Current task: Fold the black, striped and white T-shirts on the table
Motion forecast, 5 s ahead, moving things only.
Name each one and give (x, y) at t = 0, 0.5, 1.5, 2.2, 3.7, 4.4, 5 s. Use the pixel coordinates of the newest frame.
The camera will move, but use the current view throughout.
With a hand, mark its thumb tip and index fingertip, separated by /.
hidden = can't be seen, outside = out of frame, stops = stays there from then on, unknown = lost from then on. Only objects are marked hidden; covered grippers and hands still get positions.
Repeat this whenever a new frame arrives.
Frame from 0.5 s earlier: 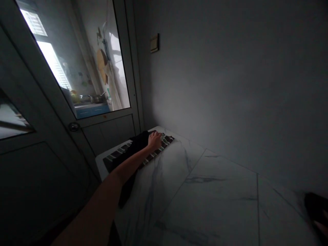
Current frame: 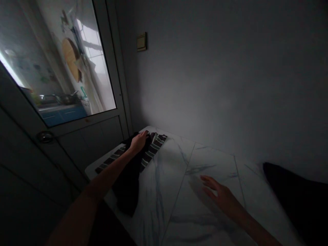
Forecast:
black short-sleeved T-shirt: (127, 176) (150, 180) (257, 214) (263, 215) (261, 216) (270, 216) (274, 219)
left hand: (148, 138)/(149, 138) (203, 219)/(210, 218) (278, 201)/(277, 183) (250, 177)/(262, 182) (264, 189)/(264, 185) (272, 183)/(261, 181) (282, 211)/(266, 204)
right hand: (203, 186)/(200, 177) (187, 205)/(189, 197) (284, 191)/(293, 186) (295, 188)/(301, 178) (271, 197)/(271, 194) (311, 189)/(299, 197) outside/(321, 191)

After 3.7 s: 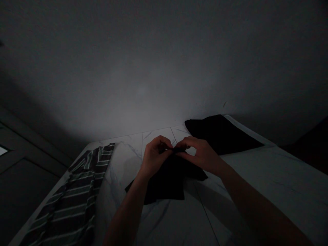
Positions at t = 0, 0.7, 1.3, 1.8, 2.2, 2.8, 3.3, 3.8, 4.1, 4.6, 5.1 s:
black short-sleeved T-shirt: (168, 176) (174, 170) (181, 167) (173, 174) (174, 172) (189, 157) (175, 175) (176, 174) (176, 171) (175, 172) (176, 175)
left hand: (172, 151)/(170, 148) (174, 143)/(172, 145) (183, 158)/(179, 158) (180, 149)/(175, 148) (179, 149)/(165, 145) (164, 149)/(161, 149) (173, 156)/(179, 154) (172, 149)/(175, 137) (172, 145)/(169, 145) (173, 148)/(169, 146) (171, 154)/(177, 156)
right hand: (176, 153)/(176, 151) (184, 136)/(187, 142) (197, 125)/(195, 130) (183, 156)/(179, 140) (183, 148)/(183, 145) unknown

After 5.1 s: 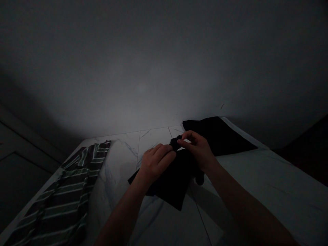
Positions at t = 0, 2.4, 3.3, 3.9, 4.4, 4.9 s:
black short-sleeved T-shirt: (173, 174) (155, 198) (159, 177) (157, 173) stops
right hand: (177, 141)/(184, 141) (196, 117)/(192, 118) (169, 128)/(169, 129) (158, 169)/(152, 158) (189, 228)/(174, 210) (219, 208)/(210, 207)

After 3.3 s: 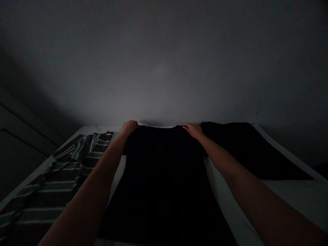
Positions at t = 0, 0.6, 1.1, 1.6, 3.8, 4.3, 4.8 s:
black short-sleeved T-shirt: (164, 183) (165, 182) (165, 177) (166, 175) (167, 70) (160, 90) (165, 150)
left hand: (137, 127)/(137, 126) (149, 172)/(155, 161) outside/(127, 228) (87, 245)/(102, 234) unknown
right hand: (183, 128)/(183, 128) (168, 179)/(161, 163) outside outside outside (271, 3)/outside (267, 185)/(256, 176)

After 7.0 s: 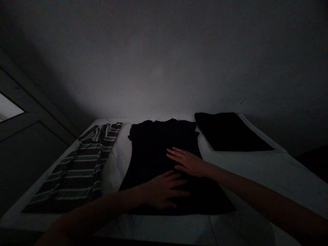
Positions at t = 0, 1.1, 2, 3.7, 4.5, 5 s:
left hand: (177, 208)/(188, 195) (169, 173)/(175, 175) (125, 130)/(124, 128) (186, 136)/(187, 129) stops
right hand: (174, 170)/(165, 158) (151, 128)/(150, 125) (144, 131)/(144, 126) (154, 126)/(154, 125) (156, 123)/(154, 120) (193, 136)/(193, 130)

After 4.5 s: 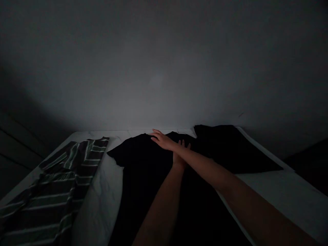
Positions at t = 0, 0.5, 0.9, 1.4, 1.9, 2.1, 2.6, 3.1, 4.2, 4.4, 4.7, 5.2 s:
black short-sleeved T-shirt: (164, 188) (164, 188) (164, 188) (169, 192) (174, 197) (174, 195) (174, 196) (174, 196) (171, 201) (169, 199) (167, 208) (167, 208)
left hand: (191, 153)/(190, 144) (191, 151)/(189, 143) (191, 152)/(190, 148) (195, 197)/(193, 180) outside outside outside outside outside/(147, 241) outside outside outside
right hand: (153, 138)/(150, 134) (198, 155)/(196, 146) (221, 204)/(220, 183) outside outside outside outside outside outside outside (180, 212)/(172, 194) outside/(218, 217)

